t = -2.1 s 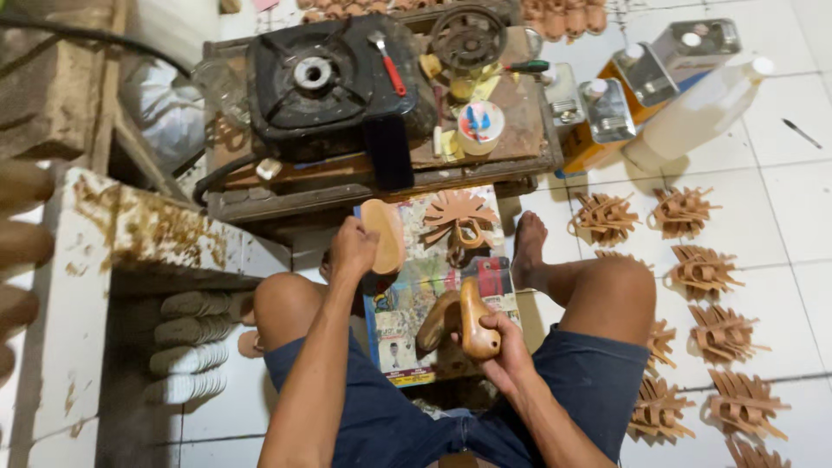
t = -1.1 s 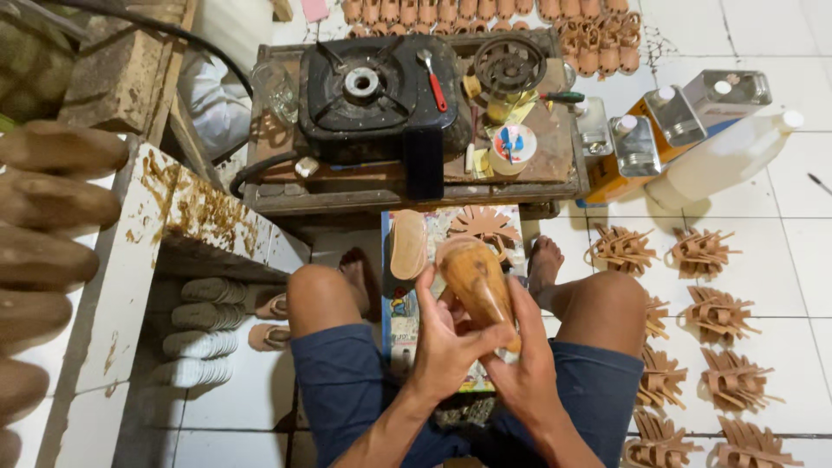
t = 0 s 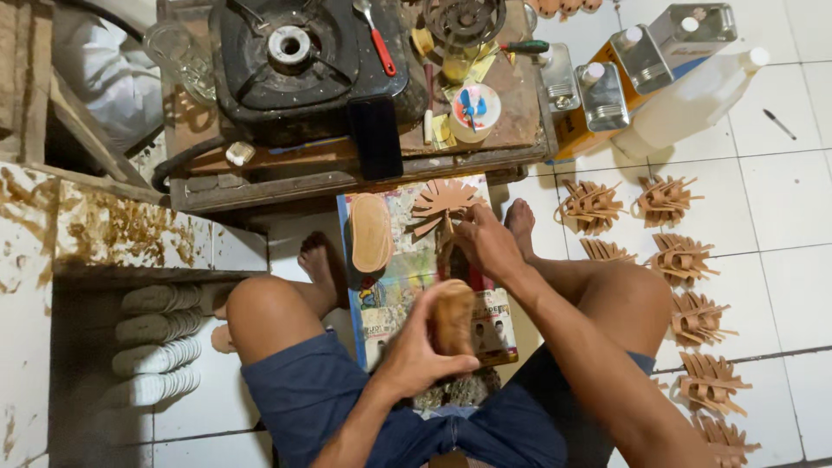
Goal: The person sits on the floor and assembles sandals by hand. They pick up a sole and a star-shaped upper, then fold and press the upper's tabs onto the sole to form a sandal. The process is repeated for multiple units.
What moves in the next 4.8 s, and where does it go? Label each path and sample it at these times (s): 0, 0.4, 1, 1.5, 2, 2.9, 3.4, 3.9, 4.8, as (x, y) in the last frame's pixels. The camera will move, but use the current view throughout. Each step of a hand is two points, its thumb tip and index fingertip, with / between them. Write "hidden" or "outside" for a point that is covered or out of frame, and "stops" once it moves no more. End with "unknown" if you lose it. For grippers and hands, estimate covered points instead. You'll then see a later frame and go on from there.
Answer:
wooden shoe last: (454, 319) (475, 257) (423, 289) (412, 305) (463, 332) (466, 334) (402, 289) (450, 351) (463, 424)
star-shaped tan sandal upper: (445, 204) (452, 198) (550, 232) (506, 249) (504, 295) (513, 300) (471, 302) (412, 311) (454, 378)
left hand: (477, 365)/(450, 280) (482, 300)/(482, 225) (447, 307)/(419, 251) (425, 319)/(396, 274) (502, 419)/(419, 274) (505, 423)/(422, 276) (436, 339)/(374, 259) (420, 361)/(427, 321) (470, 455)/(467, 381)
right hand: (443, 233)/(446, 224) (471, 189)/(467, 187) (557, 256)/(560, 250) (498, 322)/(505, 310) (470, 357)/(505, 318) (479, 360)/(511, 325) (517, 380)/(523, 374) (452, 380)/(467, 378) (473, 384)/(474, 373)

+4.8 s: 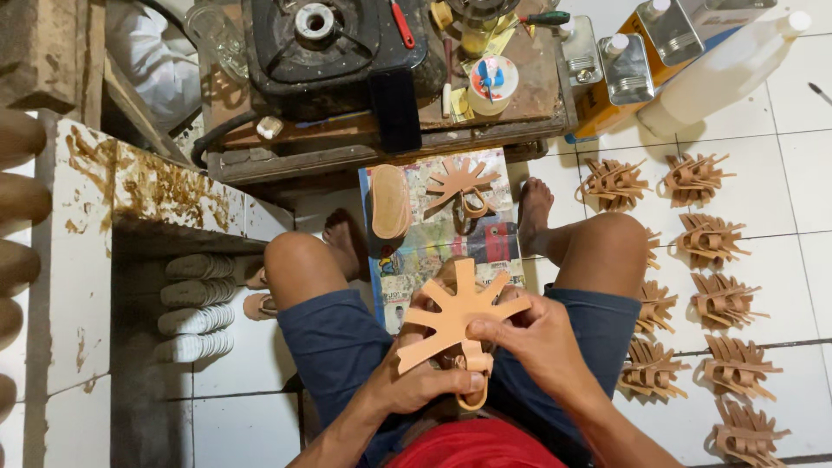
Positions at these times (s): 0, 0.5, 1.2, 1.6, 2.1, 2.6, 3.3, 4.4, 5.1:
wooden shoe last: (468, 358) (465, 410) (461, 450) (461, 453) (470, 446) (473, 450) (476, 450) (482, 451) (476, 445)
star-shaped tan sandal upper: (462, 319) (461, 366) (468, 419) (466, 420) (464, 410) (464, 407) (464, 406) (473, 412) (471, 404)
left hand: (473, 383)/(473, 322) (473, 436)/(476, 377) (474, 467)/(472, 403) (466, 454)/(463, 400) (455, 435)/(451, 395) (464, 445)/(450, 394) (470, 445)/(452, 386) (483, 453)/(464, 382) (463, 428)/(459, 387)
right hand: (479, 326)/(481, 319) (474, 381)/(479, 373) (483, 450)/(495, 438) (473, 436)/(468, 402) (477, 433)/(465, 397) (475, 426)/(464, 405) (472, 423)/(463, 402) (484, 432)/(473, 398) (481, 420)/(468, 394)

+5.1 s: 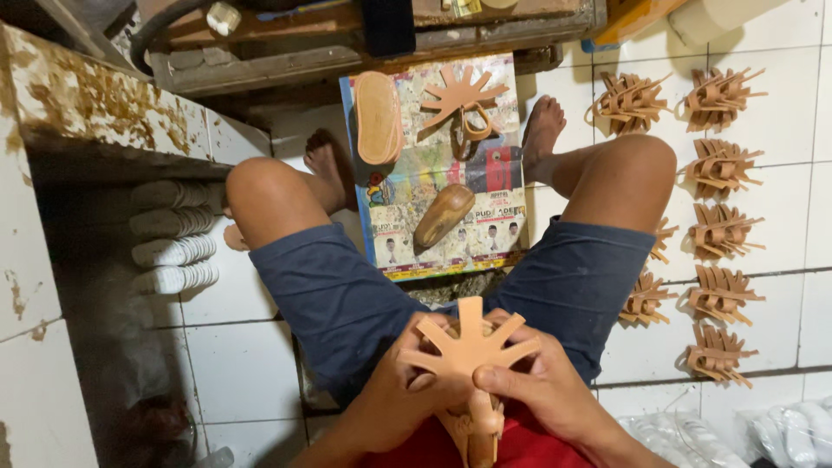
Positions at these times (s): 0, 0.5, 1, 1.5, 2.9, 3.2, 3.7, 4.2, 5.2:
wooden shoe last: (476, 396) (476, 399) (475, 401) (474, 405) (472, 419) (468, 420) (459, 429) (448, 441) (489, 413)
tan oval insole: hidden hidden hidden hidden (467, 354) (462, 354) (446, 362) (437, 395) hidden
star-shaped tan sandal upper: (471, 354) (470, 357) (467, 360) (465, 366) (443, 387) (439, 386) (434, 404) (429, 440) (499, 373)
left hand: (463, 382)/(458, 335) (461, 381)/(456, 338) (460, 388)/(456, 343) (462, 391)/(454, 348) (443, 410)/(422, 342) (435, 410)/(413, 342) (421, 422)/(406, 357) (424, 445)/(408, 370) (476, 390)/(462, 358)
right hand: (482, 372)/(467, 342) (485, 381)/(465, 344) (480, 381)/(463, 335) (482, 384)/(462, 339) (505, 380)/(494, 382) (498, 376)/(487, 382) (484, 385)/(472, 385) (485, 415)/(404, 336) (520, 386)/(492, 338)

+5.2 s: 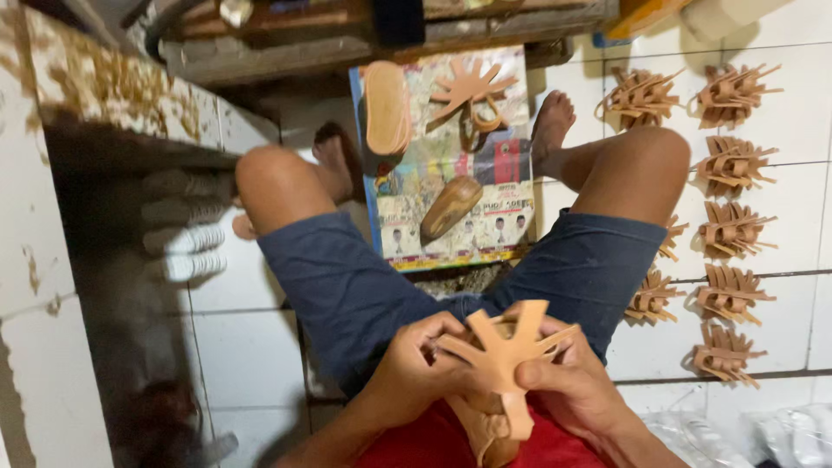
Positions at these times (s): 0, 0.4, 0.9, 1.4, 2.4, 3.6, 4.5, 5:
wooden shoe last: (494, 396) (506, 391) (475, 361) (473, 358) (511, 395) (483, 393) (490, 388) (477, 389)
star-shaped tan sandal upper: (504, 358) (525, 359) (475, 313) (475, 317) (530, 373) (484, 374) (494, 377) (481, 377)
left hand: (481, 374)/(468, 343) (468, 352)/(474, 354) (435, 323)/(450, 308) (437, 328)/(449, 308) (485, 357)/(492, 353) (481, 381)/(469, 337) (486, 391)/(468, 326) (475, 391)/(463, 345)
right hand: (525, 370)/(499, 324) (554, 364)/(521, 324) (492, 326)/(469, 290) (492, 325)/(468, 288) (566, 383)/(530, 340) (504, 368)/(481, 295) (491, 325)/(497, 332) (499, 333)/(498, 311)

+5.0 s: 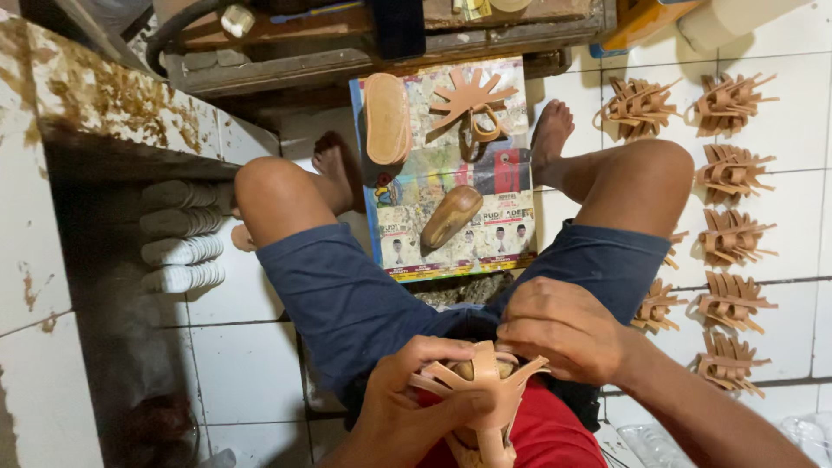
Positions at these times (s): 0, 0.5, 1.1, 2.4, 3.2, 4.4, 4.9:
wooden shoe last: (484, 406) (482, 402) (492, 432) (486, 414) (485, 407) (485, 417) (494, 419)
star-shaped tan sandal upper: (487, 393) (487, 393) (498, 436) (483, 421) (484, 388) (494, 395) (503, 398)
left hand: (482, 407)/(468, 359) (478, 412)/(465, 365) (482, 467)/(478, 425) (465, 429)/(470, 370) (476, 402)/(475, 353) (460, 369)/(466, 374) (474, 371)/(503, 301)
right hand: (506, 348)/(505, 325) (502, 359)/(492, 345) (533, 441)/(511, 410) (513, 396)/(421, 319) (503, 343)/(500, 357) (523, 401)/(503, 350) (528, 408)/(512, 357)

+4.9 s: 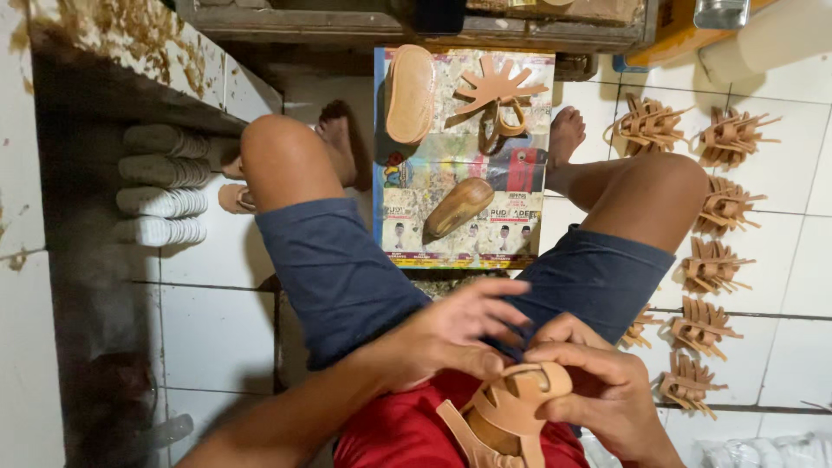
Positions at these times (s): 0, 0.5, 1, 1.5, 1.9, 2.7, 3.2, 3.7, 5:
wooden shoe last: (504, 420) (500, 419) (503, 437) (492, 387) (488, 283) (511, 273) (525, 235) (582, 165) (391, 203)
star-shaped tan sandal upper: (517, 400) (504, 407) (506, 427) (497, 362) (461, 244) (478, 244) (499, 215) (590, 153) (380, 211)
left hand: (496, 370)/(526, 301) (489, 371)/(486, 383) (501, 395)/(534, 374) (487, 373)/(486, 338) (458, 255)/(464, 229) (487, 286)/(485, 225) (532, 286)/(498, 224) (561, 234)/(529, 218) (373, 211)/(363, 199)
right hand: (543, 413)/(527, 359) (523, 429)/(522, 305) (525, 457)/(539, 319) (501, 374)/(521, 274) (501, 359)/(565, 267) (521, 320)/(559, 275) (557, 278)/(578, 240) (604, 233)/(586, 217) (391, 167)/(380, 162)

